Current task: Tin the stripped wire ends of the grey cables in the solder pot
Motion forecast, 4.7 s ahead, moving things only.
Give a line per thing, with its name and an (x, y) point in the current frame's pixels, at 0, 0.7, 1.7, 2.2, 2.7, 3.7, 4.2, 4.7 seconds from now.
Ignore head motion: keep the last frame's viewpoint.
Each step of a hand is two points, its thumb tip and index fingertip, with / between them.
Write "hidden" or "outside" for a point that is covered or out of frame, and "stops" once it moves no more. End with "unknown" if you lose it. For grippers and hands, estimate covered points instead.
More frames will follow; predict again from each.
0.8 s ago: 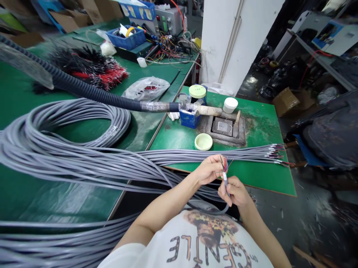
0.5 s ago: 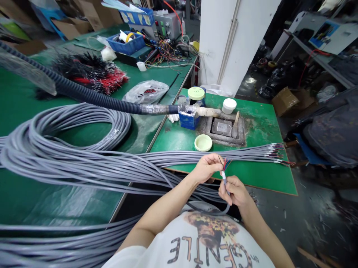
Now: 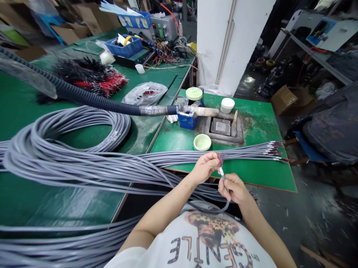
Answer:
grey cable with stripped wire ends: (225, 188) (225, 175) (230, 170) (221, 170) (221, 173) hidden hidden (237, 150)
left hand: (220, 160)/(218, 163) (220, 170)/(218, 169) (201, 154)/(201, 154) (198, 150)/(198, 146) (200, 152)/(205, 150) (197, 151)/(197, 149) (200, 150)/(197, 146) (192, 149)/(194, 149)
right hand: (224, 181)/(221, 190) (220, 174)/(220, 166) (217, 141)/(222, 146) (202, 142)/(208, 147) (206, 145)/(211, 143) unknown

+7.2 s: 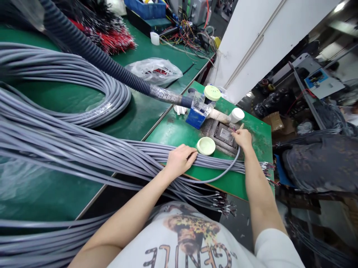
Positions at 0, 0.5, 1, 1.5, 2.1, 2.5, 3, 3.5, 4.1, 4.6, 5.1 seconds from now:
grey cable with stripped wire ends: (232, 165) (233, 165) (229, 184) (214, 182) (224, 189) (223, 198) (218, 190) (252, 179) (235, 168) (230, 168) (238, 155)
left hand: (196, 154)/(197, 153) (196, 154)/(198, 152) (214, 161)/(214, 154) (217, 161)/(219, 169) (225, 172)/(226, 177) (228, 181)/(228, 186) (214, 164)/(216, 165) (201, 165)/(204, 161) (184, 160)/(189, 157) (183, 158)/(187, 156) (174, 154)/(177, 150)
right hand: (233, 133)/(234, 137) (232, 133)/(235, 138) (221, 155)/(222, 164) (211, 178)/(209, 187) (235, 175)/(230, 165) (225, 172)/(223, 178) (236, 173)/(230, 167) (237, 153)/(233, 147) (216, 136)/(213, 136) (213, 136)/(210, 137) (240, 125)/(237, 126)

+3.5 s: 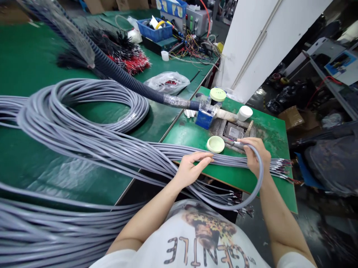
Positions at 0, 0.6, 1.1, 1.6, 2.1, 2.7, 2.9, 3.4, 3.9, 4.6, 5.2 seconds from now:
grey cable with stripped wire ends: (261, 171) (244, 162) (240, 163) (248, 151) (228, 140) (229, 139) (262, 170) (244, 197) (242, 198) (242, 188) (255, 170)
left hand: (210, 159)/(213, 156) (195, 155)/(199, 152) (194, 153)/(198, 152) (186, 150)/(188, 147) (186, 149)/(187, 146) (189, 149)/(189, 147) (203, 155)/(205, 153) (239, 170)/(238, 179) (239, 171)/(233, 171) (236, 167)/(232, 170) (224, 164)/(225, 165)
right hand: (244, 147)/(239, 142) (224, 134)/(221, 134) (221, 134)/(219, 135) (246, 121)/(244, 122) (245, 121)/(245, 126) (246, 121)/(245, 126) (254, 135)/(249, 132) (242, 191)/(240, 187) (238, 183)/(236, 181) (235, 168)/(235, 168) (247, 139)/(250, 144)

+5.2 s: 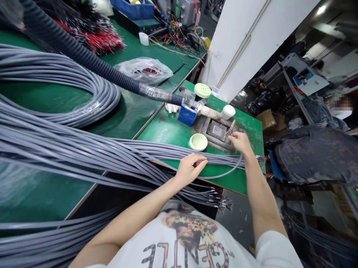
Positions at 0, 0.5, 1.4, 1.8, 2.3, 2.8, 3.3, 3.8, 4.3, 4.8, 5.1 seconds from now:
grey cable with stripped wire ends: (235, 167) (231, 160) (241, 168) (246, 179) (248, 188) (247, 223) hidden hidden hidden hidden hidden
grey cable with stripped wire ends: hidden hidden hidden hidden hidden hidden (224, 205) (247, 197) (232, 207) stops
left hand: (207, 162)/(207, 163) (205, 161)/(206, 162) (204, 161)/(205, 162) (205, 163)/(205, 163) (205, 164)/(205, 164) (217, 169)/(219, 165) (226, 171)/(227, 170) (232, 191)/(233, 183) (233, 182)/(228, 186) (225, 169)/(224, 168) (228, 177)/(226, 176)
right hand: (229, 137)/(232, 142) (223, 134)/(224, 135) (232, 140)/(230, 147) (237, 154)/(239, 165) (239, 162)/(239, 170) (258, 202)/(254, 204) (232, 186)/(226, 178) (252, 189)/(244, 186) (227, 193)/(226, 205) (231, 189)/(226, 194) (229, 189)/(224, 194)

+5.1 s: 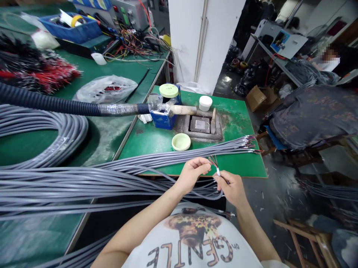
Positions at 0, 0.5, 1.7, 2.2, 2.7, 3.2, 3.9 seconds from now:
grey cable with stripped wire ends: (222, 191) (221, 198) (217, 190) stops
left hand: (211, 166)/(210, 165) (216, 170)/(215, 173) (211, 167)/(211, 165) (211, 168)/(213, 164) (213, 166)/(211, 167) (209, 166)/(207, 170) (210, 167)/(211, 167)
right hand: (216, 176)/(214, 182) (215, 186)/(210, 189) (211, 178)/(215, 189) stops

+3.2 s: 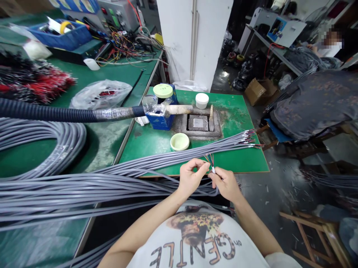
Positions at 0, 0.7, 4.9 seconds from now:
grey cable with stripped wire ends: (216, 187) (216, 188) (228, 208)
right hand: (210, 174)/(214, 185) (211, 175)/(215, 185) (221, 187)/(228, 184)

